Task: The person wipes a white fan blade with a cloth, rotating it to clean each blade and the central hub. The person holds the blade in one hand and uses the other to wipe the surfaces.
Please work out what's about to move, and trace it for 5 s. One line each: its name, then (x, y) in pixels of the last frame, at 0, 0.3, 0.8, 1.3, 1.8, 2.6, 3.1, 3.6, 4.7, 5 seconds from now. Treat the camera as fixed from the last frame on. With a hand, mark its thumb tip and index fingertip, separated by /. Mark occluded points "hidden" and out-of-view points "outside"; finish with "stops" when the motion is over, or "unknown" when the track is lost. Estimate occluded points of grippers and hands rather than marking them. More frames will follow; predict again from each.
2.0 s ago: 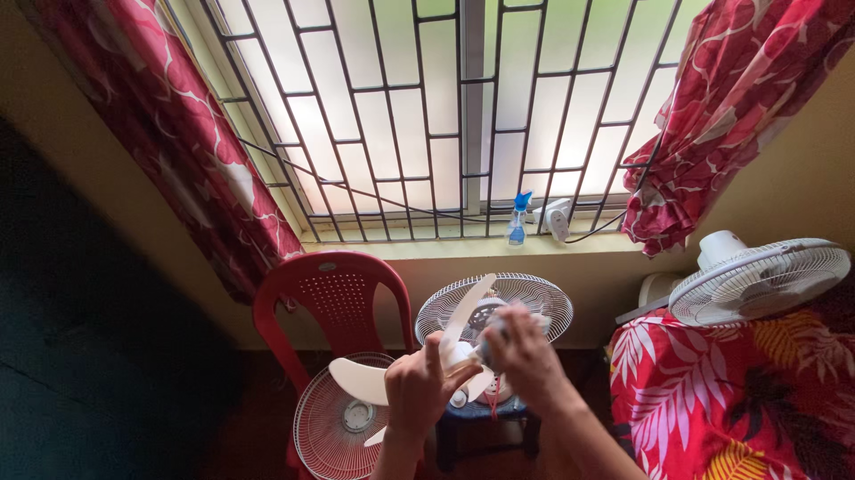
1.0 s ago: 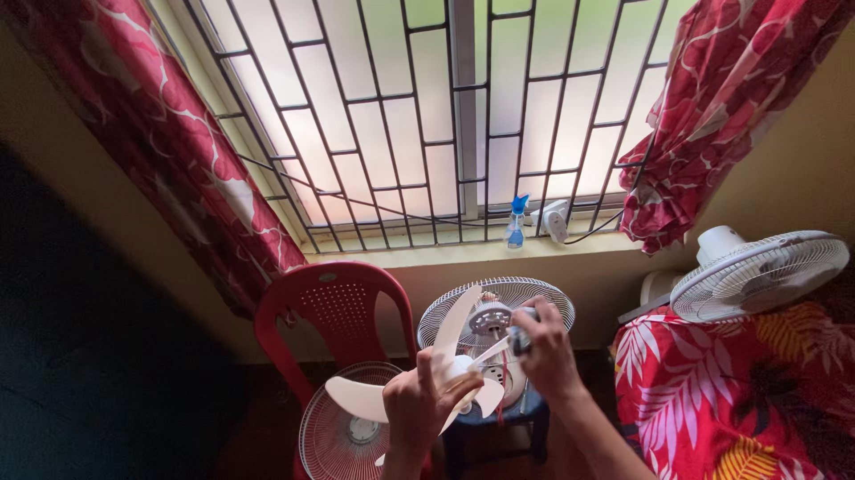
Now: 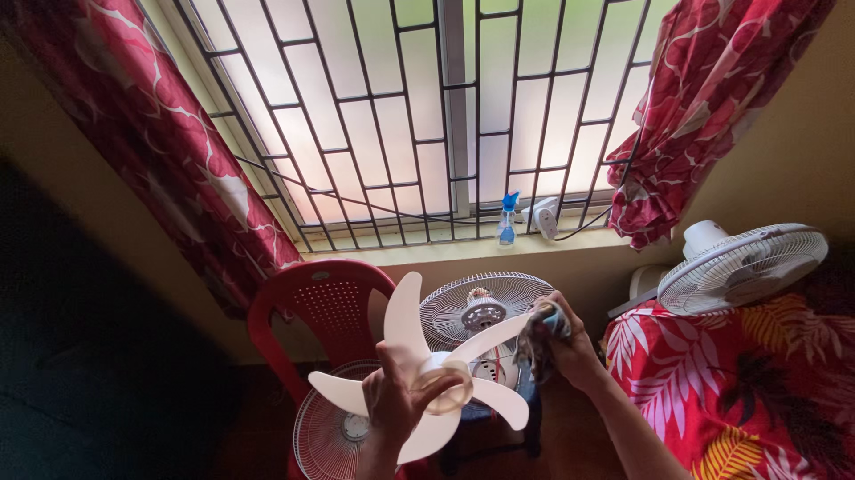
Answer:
white fan blade: (442, 381) (437, 385) (431, 378) (445, 371) (450, 378) (437, 373) (447, 379) (439, 369) (457, 364) (456, 368)
grey cleaning cloth: (541, 333) (539, 346) (549, 345) (499, 360) (535, 342) (526, 320) (513, 360) (550, 339) (496, 379) (496, 381)
left hand: (457, 379)/(398, 348) (456, 387)/(399, 344) (448, 385)/(384, 347) (459, 383)/(374, 355) (456, 388)/(379, 364) (453, 374)/(406, 352) (468, 386)/(417, 338) (432, 370)/(403, 361) (443, 375)/(444, 358) (463, 377)/(442, 359)
right hand: (534, 325)/(536, 311) (547, 343)/(536, 330) (552, 333)/(540, 331) (495, 368)/(483, 343) (530, 332)/(532, 312) (533, 333)/(535, 295) (524, 365)/(511, 346) (535, 331)/(556, 310) (479, 375)/(487, 345) (483, 384)/(485, 350)

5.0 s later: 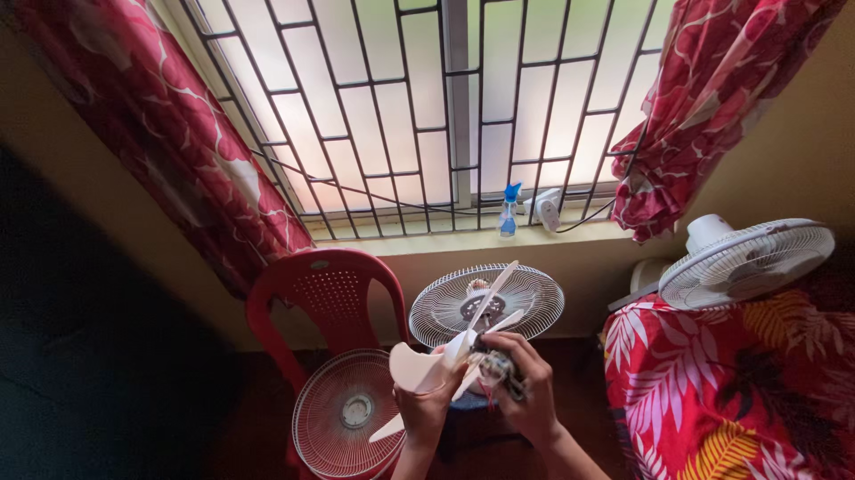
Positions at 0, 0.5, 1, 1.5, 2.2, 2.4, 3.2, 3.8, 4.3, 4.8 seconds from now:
white fan blade: (457, 357) (457, 358) (458, 362) (458, 364) (464, 355) (448, 359) (474, 374) (476, 371) (462, 377) (475, 384)
grey cleaning cloth: (498, 372) (483, 380) (482, 374) (490, 369) (530, 343) (472, 335) (499, 343) (536, 323) (485, 373) (545, 309)
left hand: (464, 366)/(443, 349) (468, 371)/(447, 352) (469, 375)/(444, 356) (471, 380)/(446, 360) (468, 362)/(441, 344) (475, 367)/(456, 355) (492, 382)/(467, 362) (486, 378)/(461, 358) (488, 385)/(462, 366) (488, 390)/(465, 366)
right hand: (485, 374)/(488, 340) (479, 393)/(471, 360) (480, 376)/(474, 356) (478, 364)/(476, 346) (528, 339)/(541, 325) (459, 375)/(464, 348) (505, 342)/(509, 338) (515, 308)/(536, 308) (491, 333)/(502, 328) (570, 286)/(554, 291)

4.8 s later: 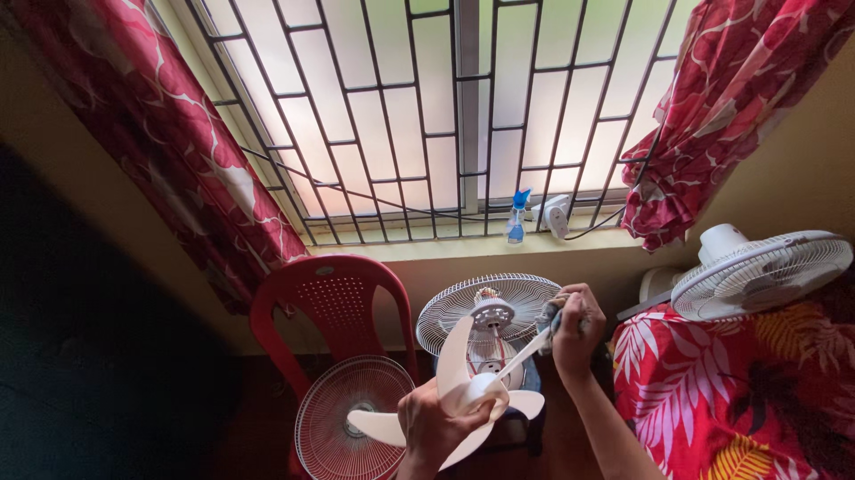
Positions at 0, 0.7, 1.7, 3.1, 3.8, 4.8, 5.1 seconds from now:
white fan blade: (481, 396) (454, 380) (486, 394) (451, 397) (452, 405) (457, 411) (473, 407)
grey cleaning cloth: (552, 319) (482, 363) (537, 310) (575, 322) (536, 340) (544, 331) (547, 316)
left hand: (494, 402)/(470, 378) (463, 393)/(448, 368) (489, 404)/(471, 378) (455, 397)/(443, 369) (455, 411)/(445, 381) (463, 420)/(452, 389) (481, 415)/(467, 383)
right hand: (576, 296)/(561, 300) (478, 359)/(484, 331) (582, 290)/(552, 277) (608, 292)/(584, 295) (545, 344)/(531, 323) (528, 337)/(526, 321) (550, 305)/(542, 302)

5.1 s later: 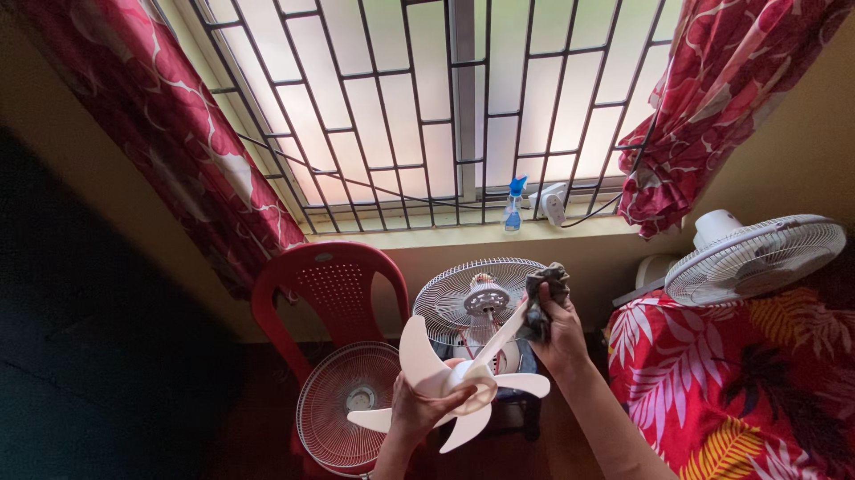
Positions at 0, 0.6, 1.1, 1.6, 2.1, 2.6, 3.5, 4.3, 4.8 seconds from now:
white fan blade: (468, 385) (450, 364) (435, 347) (433, 349) (436, 362) (453, 370) (453, 375) (451, 373) (440, 352)
grey cleaning cloth: (542, 299) (465, 330) (470, 344) (465, 351) (548, 304) (447, 339) (477, 288) (485, 282) (438, 326)
left hand: (475, 393)/(462, 363) (449, 373)/(437, 354) (445, 369)/(443, 358) (438, 365)/(437, 353) (436, 365)/(423, 335) (448, 365)/(442, 342) (443, 373)/(442, 348) (445, 372)/(442, 346) (446, 340)/(413, 318)
right hand: (546, 287)/(537, 285) (476, 341)/(473, 309) (471, 361)/(471, 333) (465, 371)/(466, 339) (541, 302)/(555, 279) (458, 339)/(444, 326) (479, 315)/(470, 297) (487, 297)/(478, 283) (452, 318)/(446, 305)

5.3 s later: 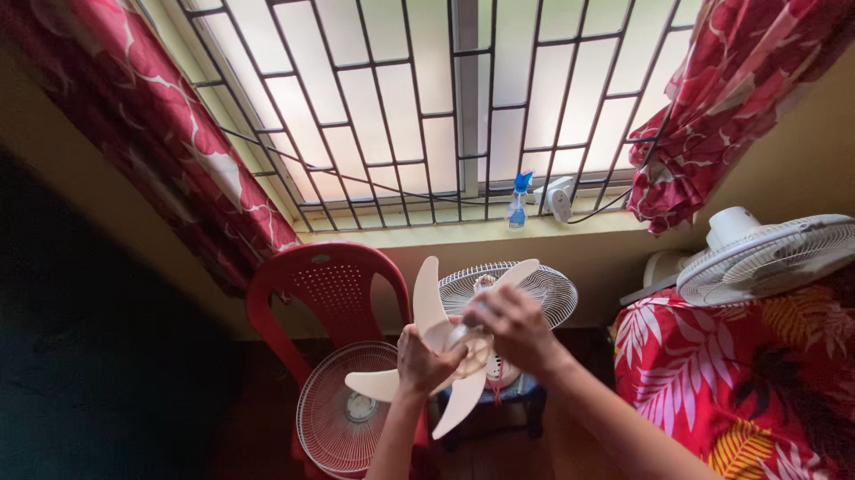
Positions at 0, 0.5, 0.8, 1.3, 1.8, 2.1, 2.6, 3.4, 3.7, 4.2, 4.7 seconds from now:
white fan blade: (464, 349) (473, 352) (474, 351) (460, 366) (445, 376) (452, 353) (472, 370) (452, 352) (463, 362) (471, 388) (467, 383)
grey cleaning cloth: (474, 317) (522, 273) (493, 305) (531, 277) (525, 292) (496, 322) (543, 293) (568, 366) (537, 324) (486, 339) (507, 319)
left hand: (464, 344)/(457, 321) (471, 346)/(465, 324) (475, 349)/(467, 324) (455, 363)/(451, 337) (432, 375)/(436, 345) (442, 361)/(437, 327) (461, 377)/(458, 339) (451, 350)/(381, 330) (473, 353)/(404, 328) (492, 377)/(429, 343) (488, 375)/(427, 345)
right hand: (479, 316)/(472, 309) (526, 276)/(511, 270) (505, 302)/(495, 298) (536, 281)/(523, 265) (534, 294)/(518, 278) (502, 307)/(496, 279) (542, 282)/(544, 251) (575, 345)/(580, 335) (544, 329)/(548, 307) (478, 337)/(483, 331) (505, 305)/(512, 302)

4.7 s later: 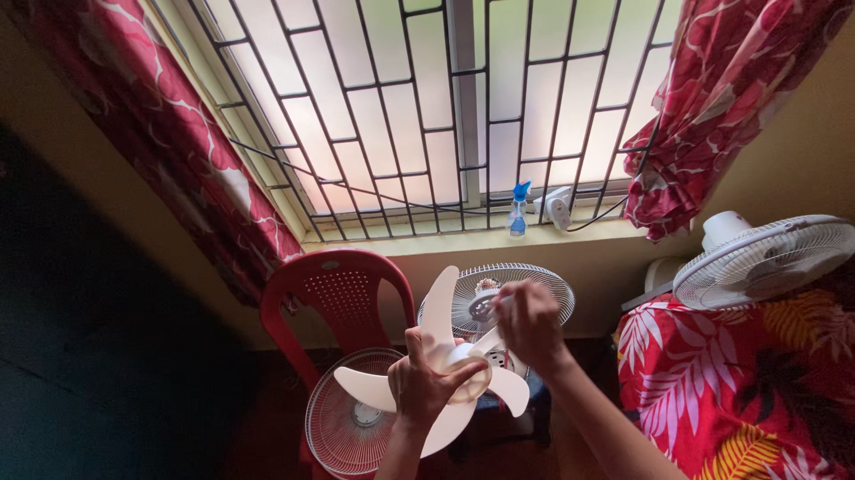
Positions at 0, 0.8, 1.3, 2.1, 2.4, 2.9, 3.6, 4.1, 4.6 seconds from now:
white fan blade: (464, 373) (463, 376) (453, 375) (455, 362) (446, 362) (466, 365) (466, 383) (468, 386) (463, 379)
grey cleaning cloth: (500, 312) (478, 320) (531, 315) (537, 290) (552, 286) (505, 329) (550, 300) (562, 311) (482, 338)
left hand: (484, 366)/(426, 338) (482, 369)/(424, 338) (471, 364)/(413, 337) (466, 354)/(415, 322) (449, 354)/(400, 330) (471, 361)/(417, 332) (468, 377)/(421, 339) (473, 378)/(425, 337) (482, 374)/(431, 342)
right hand: (498, 298)/(505, 296) (478, 316)/(482, 311) (548, 273)/(524, 289) (571, 274)/(539, 277) (576, 273)/(553, 264) (503, 321)/(499, 313) (557, 291)/(549, 274) (561, 293)/(555, 287) (487, 352)/(472, 338)

